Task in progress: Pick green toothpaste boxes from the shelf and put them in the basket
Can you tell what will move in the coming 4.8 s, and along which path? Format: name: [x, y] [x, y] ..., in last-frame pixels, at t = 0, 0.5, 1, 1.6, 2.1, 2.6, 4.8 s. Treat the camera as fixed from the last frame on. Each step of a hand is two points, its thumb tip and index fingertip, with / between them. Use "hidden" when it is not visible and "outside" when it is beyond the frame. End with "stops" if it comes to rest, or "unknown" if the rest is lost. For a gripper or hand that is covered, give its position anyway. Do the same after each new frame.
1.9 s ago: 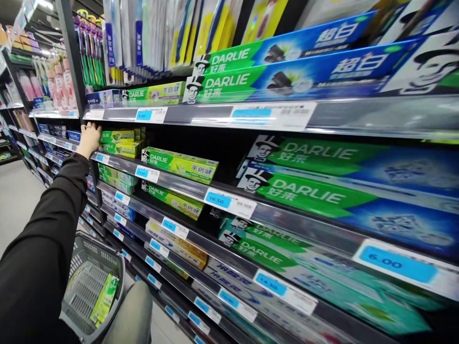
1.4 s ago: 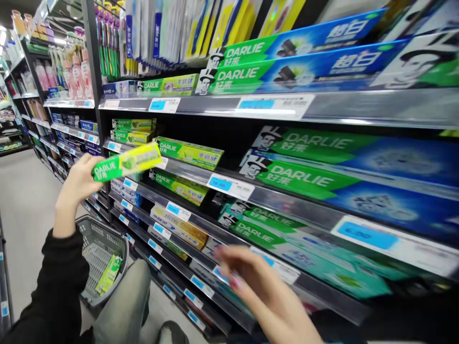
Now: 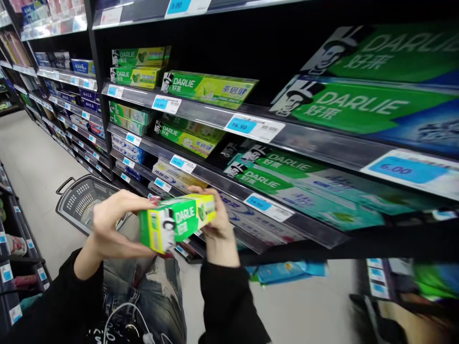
green and yellow Darlie toothpaste box: [179, 220] [167, 208] [157, 211] [116, 206] [106, 216] [94, 208] hidden
green and yellow Darlie toothpaste box: [135, 76] [135, 76] [135, 76] [135, 76] [133, 69] [130, 69] [158, 203]
left hand: [162, 245]/[156, 205] [161, 230]/[158, 195] [130, 205]/[128, 186] [116, 197]/[122, 196] [107, 208]/[107, 206] [103, 203]/[100, 199] unknown

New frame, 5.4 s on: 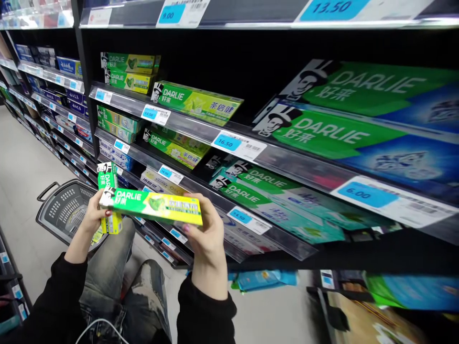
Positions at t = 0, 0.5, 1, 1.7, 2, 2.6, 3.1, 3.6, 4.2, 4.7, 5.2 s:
green and yellow Darlie toothpaste box: [109, 186] [127, 230] [117, 203] [96, 219] [84, 222] [86, 211] [121, 262] [140, 216] [146, 223] [142, 234] [139, 242]
green and yellow Darlie toothpaste box: [152, 204] [138, 210] [115, 212] [74, 219] [64, 219] [66, 211] [106, 282] [130, 223] [135, 237] [132, 243] [130, 246]
green and yellow Darlie toothpaste box: [130, 63] [130, 63] [130, 63] [123, 67] [126, 70] [124, 166] [154, 263] [131, 275] [165, 257] [166, 236] [158, 229]
left hand: [112, 211]/[112, 193] [101, 206]/[125, 197] [120, 205]/[98, 189] [78, 216]/[77, 205] [72, 213]/[66, 202] [78, 205]/[77, 194] [116, 261]/[112, 221] [128, 233]/[126, 215] [146, 263]/[144, 235] unknown
right hand: [179, 222]/[184, 196] [146, 244]/[168, 230] [123, 239]/[134, 220] [130, 77]/[137, 63] [131, 77]/[139, 61] [150, 169]/[155, 163] [183, 298]/[186, 249] [128, 296]/[138, 276] [182, 261]/[187, 232] [195, 248]/[183, 228] [171, 247]/[183, 231]

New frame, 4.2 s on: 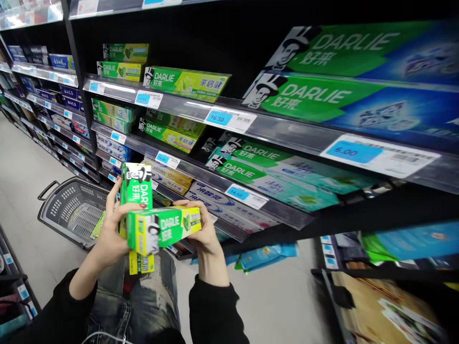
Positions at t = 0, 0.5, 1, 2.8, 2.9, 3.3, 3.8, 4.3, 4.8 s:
green and yellow Darlie toothpaste box: [145, 199] [142, 213] [140, 224] hidden hidden [131, 223] [124, 224] stops
green and yellow Darlie toothpaste box: [133, 199] [130, 213] [129, 223] hidden hidden [121, 221] [112, 225] stops
green and yellow Darlie toothpaste box: [165, 226] [166, 213] [157, 206] [121, 206] [125, 205] [144, 210] [171, 216] [179, 203] [185, 211]
right hand: [182, 234]/[186, 209] [194, 221]/[182, 208] [172, 224]/[182, 208] [120, 229]/[127, 207] [122, 228]/[132, 207] [136, 228]/[143, 214] [176, 227]/[157, 221] [183, 213]/[160, 210] [189, 229]/[161, 214]

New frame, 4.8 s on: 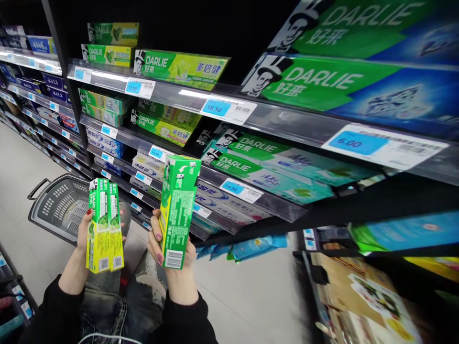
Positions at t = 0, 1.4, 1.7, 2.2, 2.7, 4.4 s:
green and yellow Darlie toothpaste box: [115, 227] hidden [124, 224] [127, 225] [123, 228] [123, 208]
green and yellow Darlie toothpaste box: [99, 226] hidden [110, 230] [104, 236] [97, 241] [110, 223]
green and yellow Darlie toothpaste box: [179, 212] [126, 224] [154, 231] [169, 209] [154, 221] [139, 207]
left hand: [95, 211]/[112, 209] [110, 206]/[121, 211] [103, 208]/[116, 208] [94, 209]/[114, 214] [84, 214]/[115, 212] [90, 215]/[127, 208]
right hand: [183, 230]/[153, 214] [128, 234]/[131, 229] [160, 232]/[145, 231] [166, 216]/[151, 207] [160, 225]/[152, 218] [112, 241]/[121, 235]

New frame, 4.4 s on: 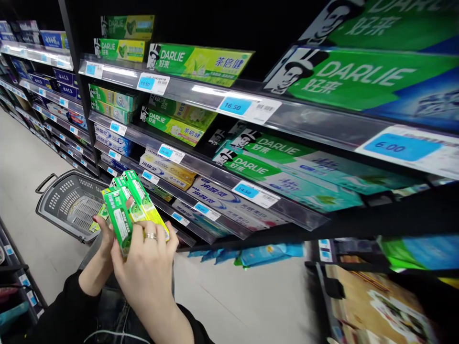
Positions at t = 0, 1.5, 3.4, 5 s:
green and yellow Darlie toothpaste box: [131, 205] [141, 230] hidden [126, 221]
green and yellow Darlie toothpaste box: [147, 205] [156, 221] [144, 227] [168, 232]
left hand: [97, 210]/[134, 206] [120, 214]/[134, 214] unknown
right hand: [119, 238]/[128, 233] [154, 215]/[157, 206] [141, 233]/[145, 214] [165, 235]/[168, 217]

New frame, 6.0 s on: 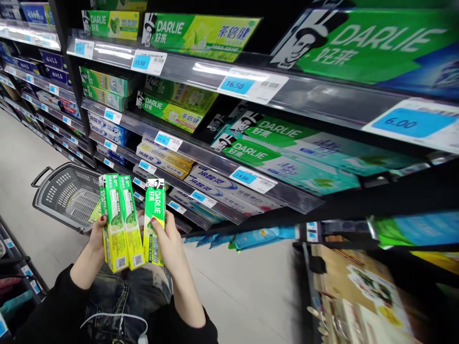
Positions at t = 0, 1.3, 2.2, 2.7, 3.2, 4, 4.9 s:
green and yellow Darlie toothpaste box: [114, 224] [119, 219] [121, 226] [120, 228] [119, 231] [194, 247] [156, 234]
green and yellow Darlie toothpaste box: [154, 222] [177, 234] [152, 216] [145, 210] [144, 214] [143, 221] hidden
left hand: [110, 216]/[129, 211] [118, 203]/[124, 205] [108, 219]/[128, 217] unknown
right hand: [152, 217]/[153, 210] [172, 224]/[157, 220] [157, 218]/[164, 202] [144, 223]/[152, 204] [115, 232]/[140, 208] [182, 213]/[164, 211] [152, 215]/[160, 212]

